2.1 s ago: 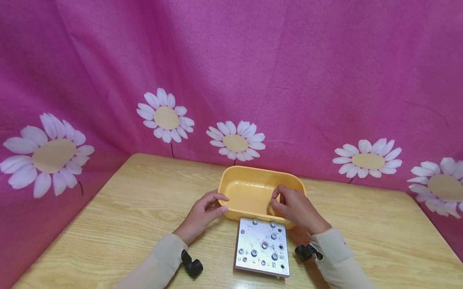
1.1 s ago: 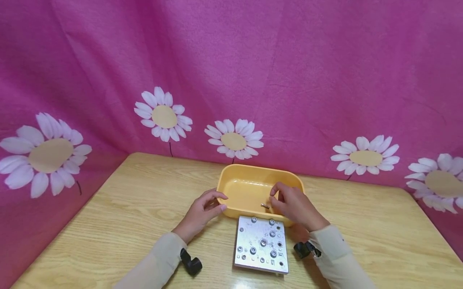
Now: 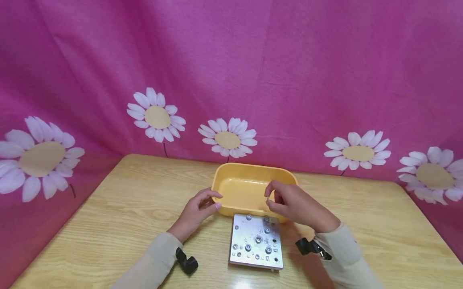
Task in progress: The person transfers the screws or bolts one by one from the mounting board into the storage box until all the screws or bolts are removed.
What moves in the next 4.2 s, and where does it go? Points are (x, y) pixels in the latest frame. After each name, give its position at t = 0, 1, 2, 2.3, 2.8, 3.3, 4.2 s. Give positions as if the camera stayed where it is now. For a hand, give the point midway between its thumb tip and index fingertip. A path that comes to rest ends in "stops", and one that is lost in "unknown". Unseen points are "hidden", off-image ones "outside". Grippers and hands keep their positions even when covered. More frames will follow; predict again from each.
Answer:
right hand: (269, 199) (261, 231) (258, 239) stops

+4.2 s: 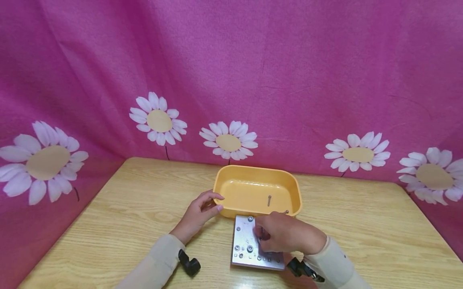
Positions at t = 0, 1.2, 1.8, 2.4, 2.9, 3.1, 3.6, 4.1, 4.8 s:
large silver bolt: (260, 238) (261, 235) (262, 232) (261, 212) (270, 197) (270, 195) (267, 199) stops
right hand: (260, 238) (260, 237) (260, 232) (267, 210) (274, 196) (276, 194) (271, 195) (268, 198) (267, 198)

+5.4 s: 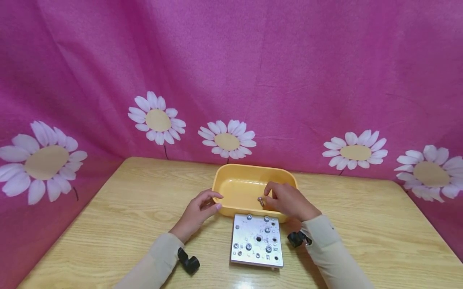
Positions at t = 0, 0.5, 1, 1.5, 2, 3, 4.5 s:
right hand: (265, 196) (268, 191) (266, 200) (262, 225) (260, 238) (260, 248) (260, 252)

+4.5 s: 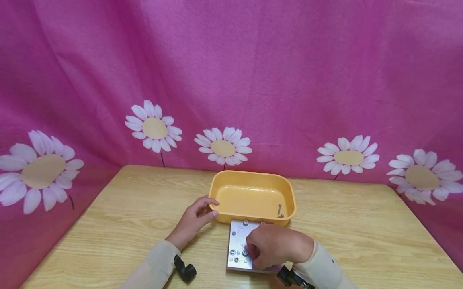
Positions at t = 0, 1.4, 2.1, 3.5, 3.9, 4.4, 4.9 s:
small silver screw: (253, 260) (253, 257) (252, 255) (249, 228) (251, 220) (254, 213) (255, 210)
right hand: (256, 257) (256, 253) (256, 251) (253, 225) (258, 215) (260, 210) (260, 207)

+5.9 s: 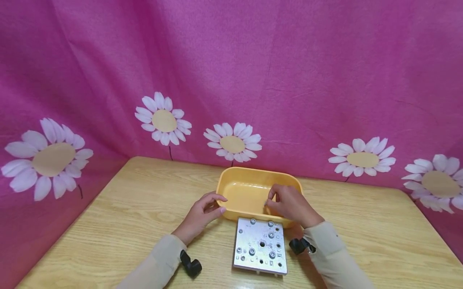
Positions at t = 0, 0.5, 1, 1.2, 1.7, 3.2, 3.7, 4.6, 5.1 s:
right hand: (269, 199) (270, 200) (269, 201) (269, 201) (268, 200) (269, 198) (269, 195) (258, 229) (251, 247)

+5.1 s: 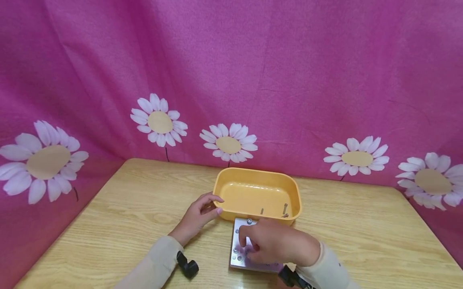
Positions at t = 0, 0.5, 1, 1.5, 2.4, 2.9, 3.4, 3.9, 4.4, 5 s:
right hand: (248, 247) (244, 254) (244, 255) (244, 255) (243, 254) (243, 254) (242, 252) stops

